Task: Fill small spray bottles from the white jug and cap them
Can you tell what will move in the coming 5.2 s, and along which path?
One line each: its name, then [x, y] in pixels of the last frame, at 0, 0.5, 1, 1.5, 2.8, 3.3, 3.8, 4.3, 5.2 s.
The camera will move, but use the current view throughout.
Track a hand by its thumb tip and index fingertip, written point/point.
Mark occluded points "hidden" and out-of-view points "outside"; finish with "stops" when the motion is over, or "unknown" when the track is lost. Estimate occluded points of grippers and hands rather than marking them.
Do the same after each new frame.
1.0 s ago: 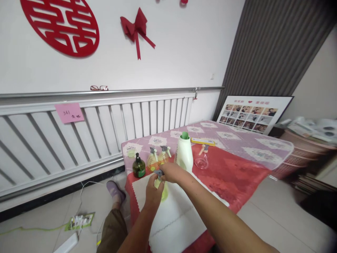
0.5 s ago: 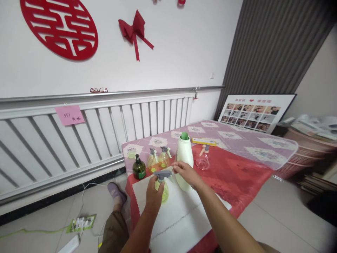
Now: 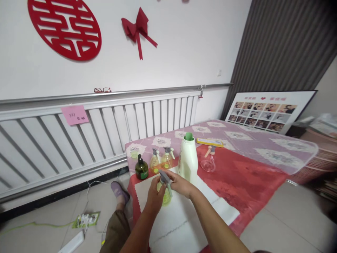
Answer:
yellow-green spray bottle with gray trigger head: [165, 192] [163, 192] [166, 206] [165, 206] [166, 206] [164, 207] [164, 206] [165, 205] [167, 203]
left hand: [164, 184]/[163, 177] [168, 202]/[159, 181] [172, 220]/[164, 194] [170, 221]/[164, 198] [170, 219]/[161, 195] [171, 217]/[161, 194] unknown
right hand: [164, 186]/[158, 175] [159, 184]/[157, 177] [166, 200]/[163, 190] [163, 199]/[166, 193] [164, 199]/[165, 191] [161, 198]/[167, 190] [162, 196]/[168, 194] [161, 195]/[170, 194] [163, 200]/[169, 195]

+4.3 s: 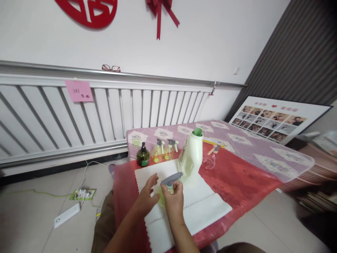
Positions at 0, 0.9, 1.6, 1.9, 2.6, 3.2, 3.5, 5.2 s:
yellow-green spray bottle with gray trigger head: [166, 193] [169, 192] [169, 193] [168, 192] [165, 193] [167, 194] [180, 204] [227, 173]
left hand: [160, 195]/[157, 176] [168, 188]/[172, 179] [170, 189]/[172, 180] [167, 188]/[170, 178] [165, 201]/[160, 182] [166, 204]/[159, 183] [175, 219]/[173, 190] unknown
right hand: [163, 183]/[172, 183] [165, 188]/[171, 184] [165, 189]/[170, 184] [165, 189]/[170, 184] [166, 187]/[166, 183] [166, 201]/[169, 181] [182, 227]/[172, 195] [219, 177]/[229, 172]

